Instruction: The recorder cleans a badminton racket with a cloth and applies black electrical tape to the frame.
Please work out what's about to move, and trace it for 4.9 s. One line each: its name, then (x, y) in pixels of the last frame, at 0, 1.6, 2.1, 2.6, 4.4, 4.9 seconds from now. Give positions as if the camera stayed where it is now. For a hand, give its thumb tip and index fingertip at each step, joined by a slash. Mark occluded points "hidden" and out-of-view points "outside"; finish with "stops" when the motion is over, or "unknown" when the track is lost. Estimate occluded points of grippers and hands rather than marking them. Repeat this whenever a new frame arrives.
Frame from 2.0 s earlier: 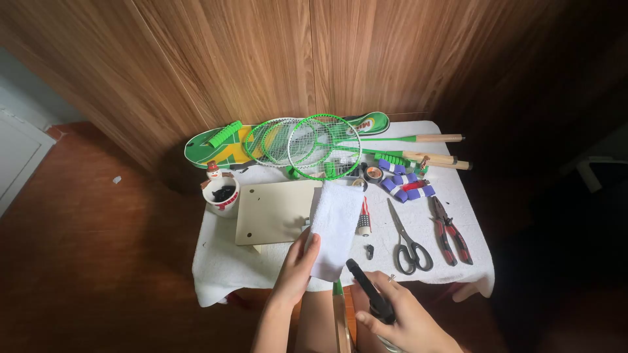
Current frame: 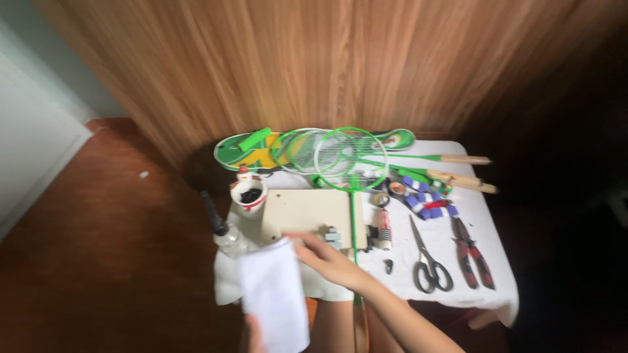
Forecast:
green and white badminton racket: (352, 192) (391, 161) (399, 148) (411, 129) hidden hidden
folded white cloth: (274, 297) (367, 243) (418, 180) (391, 228) (433, 175) (369, 262)
left hand: (262, 347)/(284, 322) (346, 334)/(341, 317) unknown
right hand: (298, 253)/(288, 233) (399, 293)/(368, 262) (417, 222)/(414, 198) (409, 246)/(400, 219) (429, 227)/(425, 202) (393, 274)/(382, 255)

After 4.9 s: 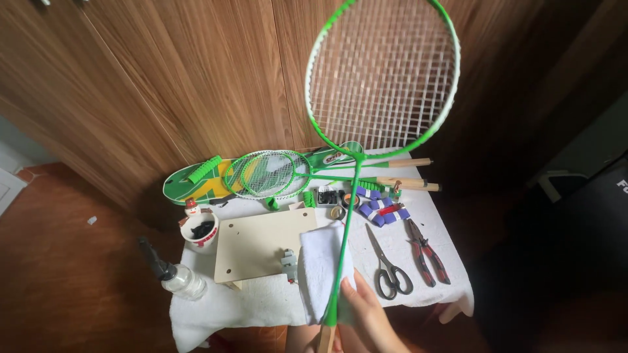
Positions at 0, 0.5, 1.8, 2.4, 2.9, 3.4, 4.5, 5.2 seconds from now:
green and white badminton racket: hidden (325, 128) (335, 251) (327, 251) (326, 275) (333, 258) (326, 264) (324, 272)
folded white cloth: (325, 269) (303, 265) (329, 255) (394, 239) (401, 218) (379, 238) (333, 230) (335, 202)
right hand: (346, 276)/(338, 259) (332, 302)/(313, 276) (331, 271)/(327, 258) (386, 280)/(397, 248) (402, 246)/(406, 220) (388, 244)/(383, 228) (367, 254)/(341, 233) (345, 247)/(328, 213)

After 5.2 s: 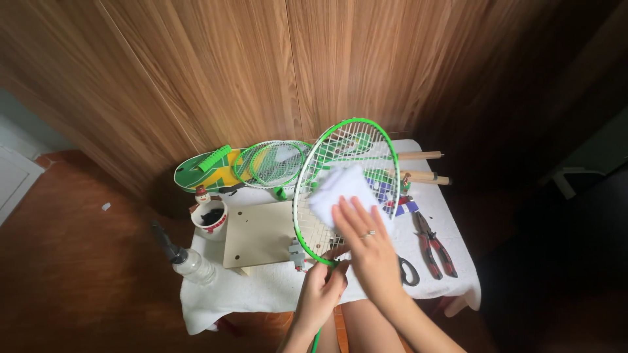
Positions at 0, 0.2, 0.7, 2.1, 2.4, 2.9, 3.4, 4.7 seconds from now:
green and white badminton racket: (332, 264) (325, 257) (328, 268) (286, 271) (298, 271) (306, 273) (320, 280) (338, 288)
folded white cloth: (344, 194) (380, 193) (357, 175) (375, 210) (418, 180) (376, 216) (409, 124) (346, 166)
left hand: (343, 267)/(349, 248) (336, 258)/(343, 240) (341, 270)/(348, 256) (294, 267)/(305, 245) (297, 265)/(318, 255) (311, 267)/(329, 265) (324, 275)/(342, 278) (345, 287)/(348, 289)
right hand: (353, 239)/(337, 205) (392, 232)/(384, 201) (364, 219)/(350, 188) (389, 239)/(385, 216) (424, 201)/(439, 166) (378, 246)/(388, 215) (426, 145)/(424, 107) (364, 214)/(342, 195)

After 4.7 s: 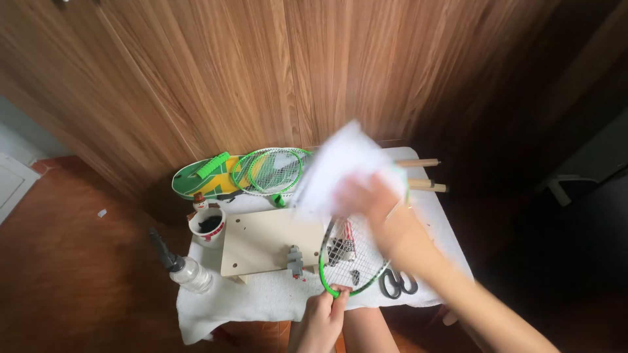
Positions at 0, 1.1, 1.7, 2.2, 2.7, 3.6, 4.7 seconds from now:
green and white badminton racket: (337, 294) (323, 285) (336, 288) (309, 271) (304, 224) (317, 248) (312, 258)
folded white cloth: (345, 172) (369, 157) (329, 197) (402, 204) (464, 222) (435, 163) (417, 99)
left hand: (344, 293)/(346, 295) (331, 283)/(339, 290) (344, 288)/(344, 293) (319, 276)/(308, 246) (305, 233)/(312, 216) (315, 254)/(328, 244) (312, 262)/(323, 252)
right hand: (363, 219)/(341, 200) (381, 202)/(357, 176) (347, 245)/(316, 222) (431, 225)/(420, 216) (484, 241)/(485, 212) (441, 201)/(431, 180) (428, 143)/(411, 130)

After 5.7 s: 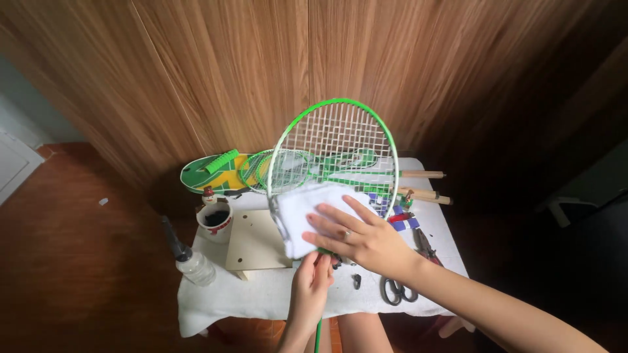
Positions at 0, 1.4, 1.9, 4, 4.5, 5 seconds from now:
green and white badminton racket: (323, 250) (319, 246) (314, 202) hidden (217, 236) (314, 202)
folded white cloth: (312, 216) (352, 91) (381, 181) (247, 183) (250, 194) (250, 194)
left hand: (327, 257)/(334, 255) (321, 253)/(327, 241) (311, 206)/(320, 198) unknown
right hand: (339, 241)/(306, 227) (372, 119)/(345, 98) (381, 194)/(383, 164) (252, 177)/(256, 160) (308, 243)/(301, 239) unknown

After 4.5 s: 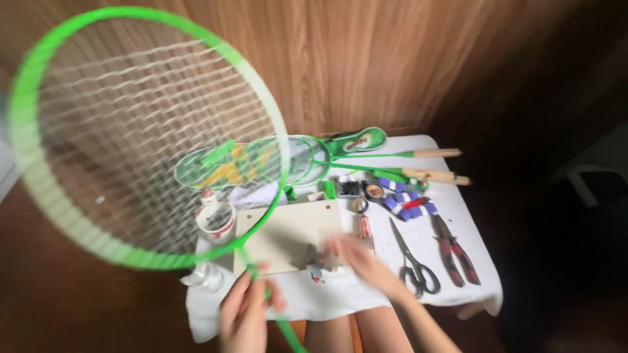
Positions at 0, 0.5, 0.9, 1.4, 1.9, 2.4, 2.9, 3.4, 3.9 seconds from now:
green and white badminton racket: (240, 247) (344, 202) (348, 211) (340, 214) (346, 217) (340, 222) (344, 226) stops
red and black pliers: (451, 249) (451, 249) (451, 249) (451, 249) (471, 250) (471, 247) (391, 263) (380, 251) (376, 251)
left hand: (256, 288)/(267, 271) (361, 297)/(365, 285) outside outside/(357, 351) outside outside outside outside outside

